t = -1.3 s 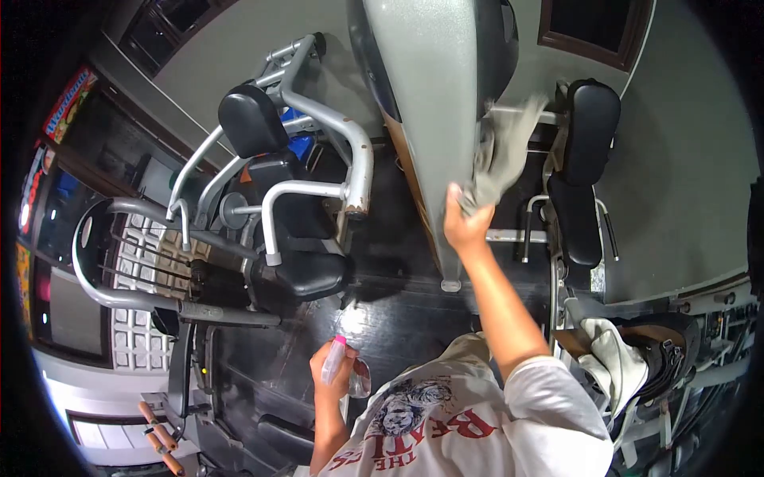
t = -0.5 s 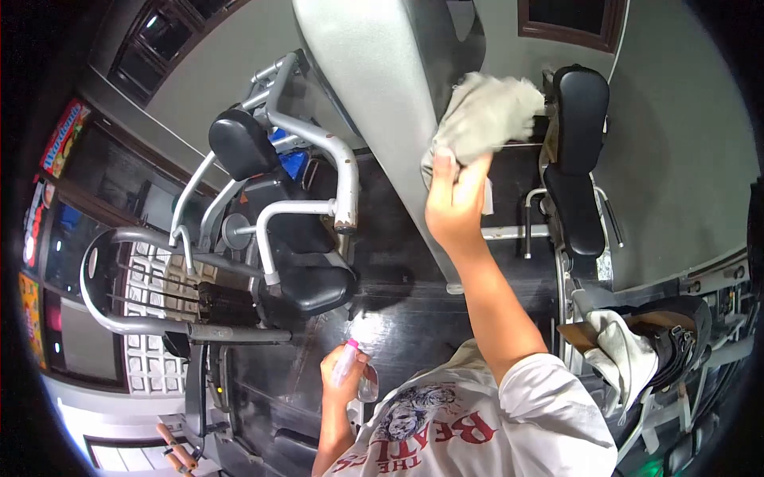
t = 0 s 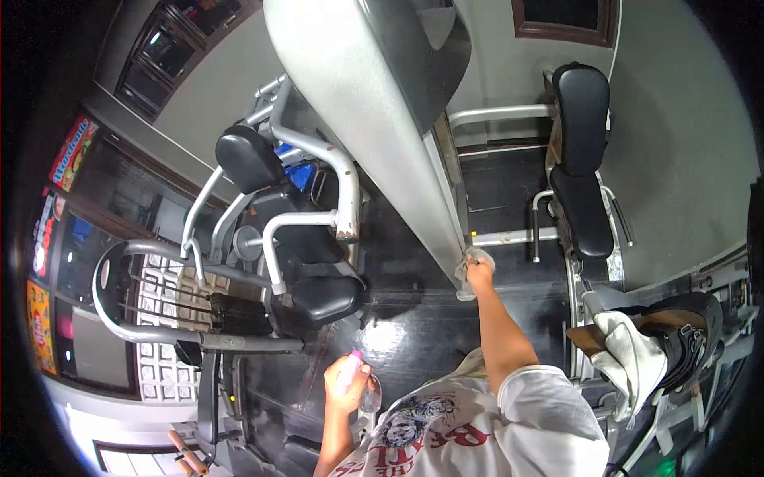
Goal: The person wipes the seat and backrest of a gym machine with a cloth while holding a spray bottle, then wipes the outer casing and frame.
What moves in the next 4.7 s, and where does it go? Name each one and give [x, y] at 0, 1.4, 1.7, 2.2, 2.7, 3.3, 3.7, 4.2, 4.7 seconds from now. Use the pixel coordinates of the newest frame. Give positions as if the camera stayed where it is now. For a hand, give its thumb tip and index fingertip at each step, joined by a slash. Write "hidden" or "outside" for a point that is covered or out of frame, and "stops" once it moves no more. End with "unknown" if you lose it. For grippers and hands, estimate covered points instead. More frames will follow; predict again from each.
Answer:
gray cleaning cloth: [470, 268] [477, 251] [483, 263] [478, 263] [467, 239] [446, 148] [456, 193] [471, 226] [455, 191]
clear spray bottle with pink nozzle: [359, 383] [380, 371] [397, 358] [412, 338] [415, 318] [409, 314] [410, 317] [438, 331] [440, 343]
left hand: [366, 366]/[365, 370] [386, 356]/[385, 361] [403, 343]/[402, 350] [412, 321]/[411, 329] [413, 300]/[415, 307] [408, 293]/[409, 299] [408, 295]/[409, 303] [437, 310]/[436, 318] [438, 325]/[436, 331]
right hand: [466, 254]/[469, 264] [470, 253]/[470, 257] [470, 262]/[473, 265] [467, 263]/[468, 265] [463, 236]/[468, 241] [445, 176]/[450, 172] [454, 210]/[448, 195] [463, 239]/[461, 231] [462, 221]/[457, 214]

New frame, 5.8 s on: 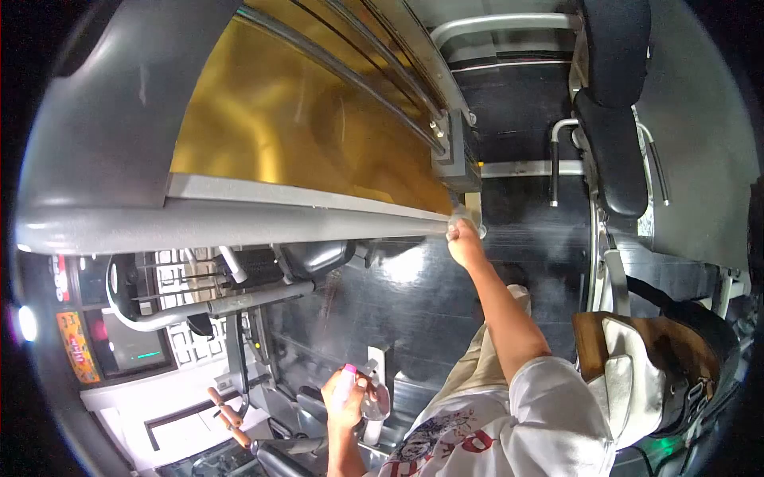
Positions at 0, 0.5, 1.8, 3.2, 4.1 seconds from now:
gray cleaning cloth: [463, 222] [428, 185] [456, 222] [428, 269] [406, 229]
clear spray bottle with pink nozzle: [361, 392] [365, 401] [358, 409] [325, 421] [324, 425]
left hand: [364, 378]/[364, 382] [368, 388]/[369, 390] [359, 398]/[359, 399] [325, 408]/[325, 410] [323, 412]/[324, 413]
right hand: [451, 229]/[452, 224] [432, 235]/[429, 221] [451, 226]/[450, 219] [432, 228]/[430, 223] [403, 230]/[401, 221]

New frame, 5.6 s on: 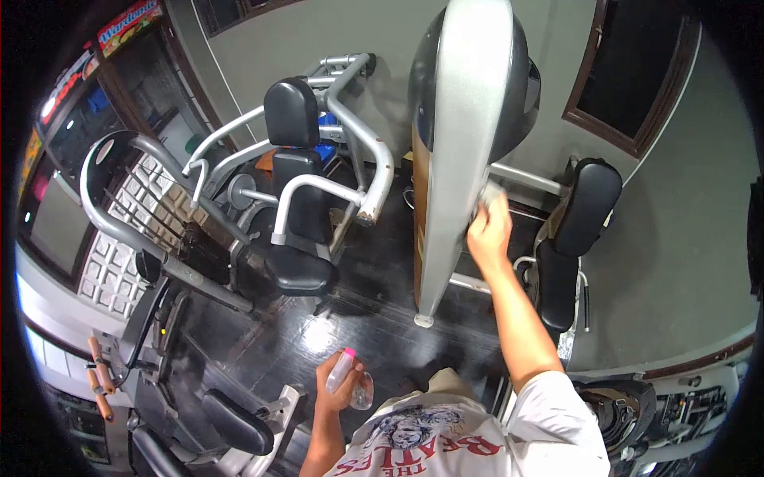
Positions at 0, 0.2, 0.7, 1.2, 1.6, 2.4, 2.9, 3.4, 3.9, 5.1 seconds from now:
gray cleaning cloth: [491, 196] [502, 174] [504, 163] [472, 237] [570, 154] [526, 27] [521, 8] [527, 91] [533, 59] [526, 14]
clear spray bottle with pink nozzle: [350, 379] [348, 381] [346, 366] [365, 345] [463, 276] [485, 146] [488, 133] [479, 131] [461, 142] [447, 161]
left hand: [359, 366]/[359, 367] [357, 368]/[356, 370] [356, 354]/[355, 356] [377, 330]/[377, 330] [498, 244]/[485, 240] [491, 119]/[484, 133] [496, 113]/[489, 122] [494, 113]/[486, 122] [475, 131]/[476, 130] [474, 136]/[466, 147]
right hand: [485, 205]/[481, 192] [485, 193]/[484, 181] [488, 185]/[488, 178] [475, 237]/[471, 228] [596, 148]/[596, 138] [518, 18]/[521, 5] [522, 34]/[522, 17] [511, 118]/[510, 102] [515, 93]/[522, 78] [517, 30]/[520, 23]

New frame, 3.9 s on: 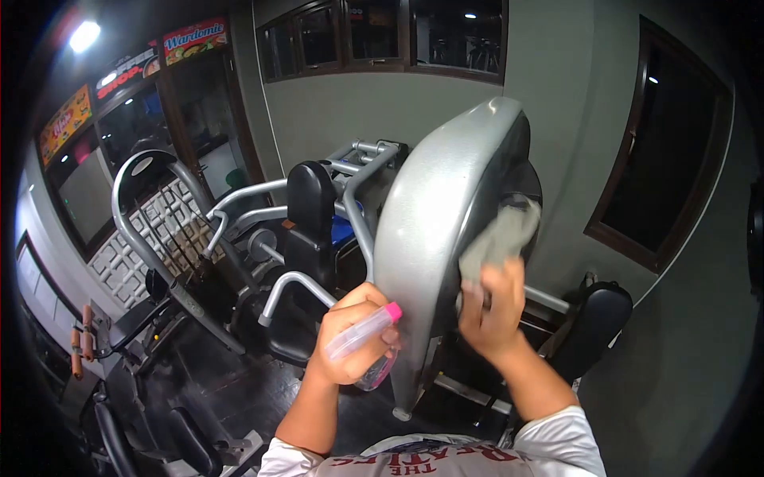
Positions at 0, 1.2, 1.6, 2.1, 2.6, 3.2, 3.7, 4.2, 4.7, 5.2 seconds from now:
gray cleaning cloth: [499, 241] [481, 196] [489, 271] [479, 284] [518, 161] [518, 187] [506, 205] [506, 282] [508, 267] [521, 172]
clear spray bottle with pink nozzle: [369, 346] [356, 356] [362, 358] [377, 357] [405, 359] [418, 336] [397, 346] [365, 376] [343, 388] [332, 396]
left hand: [390, 334]/[392, 334] [388, 340]/[383, 344] [391, 340]/[390, 338] [401, 336]/[397, 337] [434, 334]/[424, 337] [446, 319]/[433, 317] [430, 330]/[417, 328] [403, 368]/[391, 358] [380, 379]/[367, 368] [366, 388]/[356, 375]
right hand: [465, 282]/[470, 273] [462, 223]/[472, 210] [465, 277]/[470, 267] [454, 305]/[455, 296] [510, 176]/[512, 165] [503, 173]/[507, 177] [503, 179]/[509, 178] [460, 294]/[463, 292] [462, 293]/[471, 284] [495, 168]/[512, 157]

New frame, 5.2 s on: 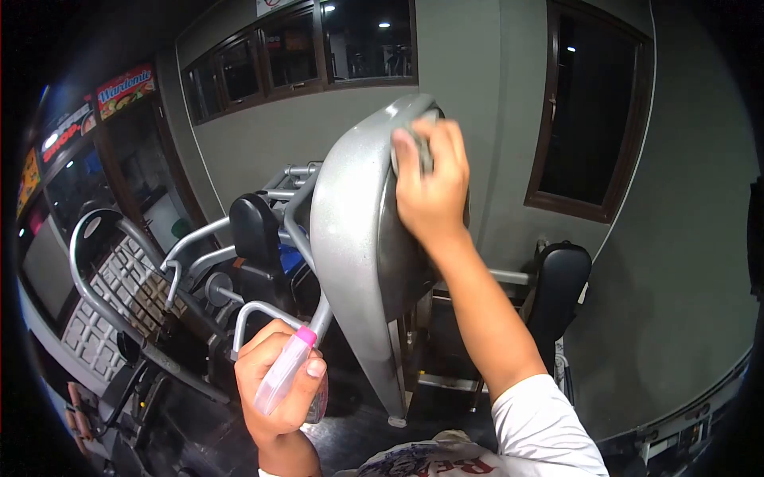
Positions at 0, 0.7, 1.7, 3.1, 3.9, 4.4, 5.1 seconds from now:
gray cleaning cloth: [418, 145] [419, 288] [421, 312] [459, 237] [473, 195] [478, 191] [479, 210]
clear spray bottle with pink nozzle: [295, 380] [277, 385] [294, 404] [352, 350] [424, 285] [448, 273] [457, 279]
left hand: [323, 365]/[313, 358] [302, 370]/[297, 364] [325, 389]/[315, 386] [369, 337]/[369, 340] [439, 287]/[422, 289] [453, 263]/[427, 275] [453, 258]/[431, 276]
right hand: [394, 148]/[408, 135] [392, 317]/[413, 296] [409, 320]/[419, 310] [449, 249]/[453, 244] [464, 210]/[468, 206] [474, 169]/[475, 168] [455, 185]/[452, 189]

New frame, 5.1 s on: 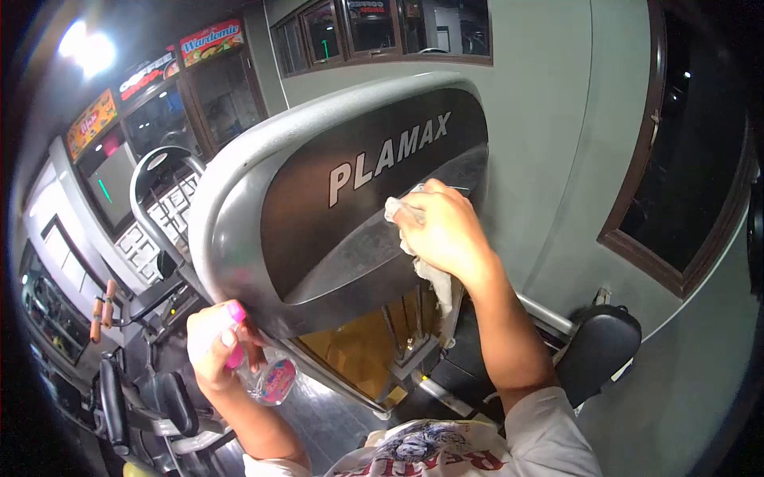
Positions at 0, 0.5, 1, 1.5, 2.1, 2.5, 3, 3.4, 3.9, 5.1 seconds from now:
gray cleaning cloth: [427, 262] [425, 259] [411, 287] [398, 317] [295, 167] [258, 259] [261, 272] [307, 184] [350, 182] [317, 139]
clear spray bottle with pink nozzle: [254, 355] [260, 358] [256, 362] [250, 368] [248, 368] [242, 367] [231, 366] [213, 354] [207, 348] [206, 344]
left hand: [225, 335]/[245, 334] [226, 333]/[248, 335] [225, 335]/[247, 339] [217, 337]/[241, 337] [221, 340]/[248, 345] [213, 343]/[243, 344] [186, 348]/[215, 354] stops
right hand: [392, 218]/[398, 220] [378, 212]/[389, 219] [368, 240]/[383, 245] [353, 253]/[368, 256] [280, 202]/[289, 178] [243, 305]/[220, 281] [257, 311]/[233, 298] [293, 128]/[295, 112] [347, 115]/[358, 117] [300, 140]/[313, 132]

